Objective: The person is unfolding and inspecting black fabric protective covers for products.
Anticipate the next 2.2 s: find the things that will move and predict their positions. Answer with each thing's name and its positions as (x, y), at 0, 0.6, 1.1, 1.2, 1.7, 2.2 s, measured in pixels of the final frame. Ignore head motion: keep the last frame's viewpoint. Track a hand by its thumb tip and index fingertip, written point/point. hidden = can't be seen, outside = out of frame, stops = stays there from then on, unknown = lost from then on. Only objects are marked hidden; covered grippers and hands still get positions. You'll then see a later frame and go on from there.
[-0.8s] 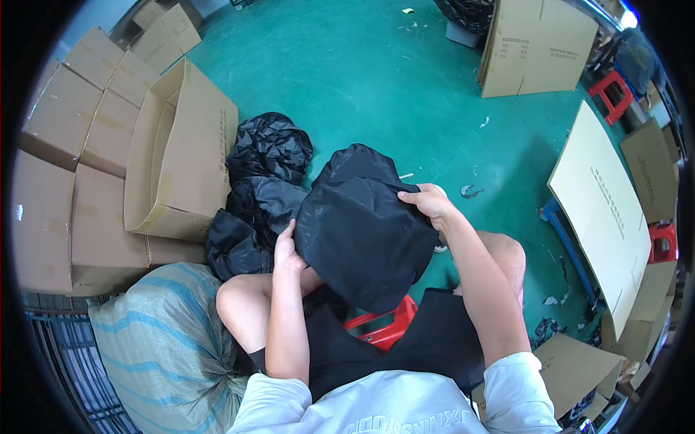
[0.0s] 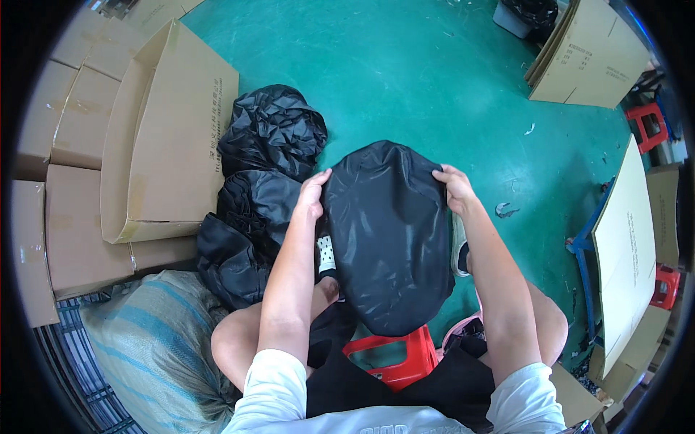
left hand: (328, 169)/(333, 170) (326, 178)/(327, 181) (324, 221)/(335, 225) (325, 240)/(335, 240) (347, 285)/(354, 288) (347, 276)/(353, 276)
right hand: (434, 169)/(431, 164) (435, 166)/(436, 166) (456, 202)/(445, 208) (447, 224)/(439, 230) (449, 265)/(447, 267) (459, 256)/(458, 258)

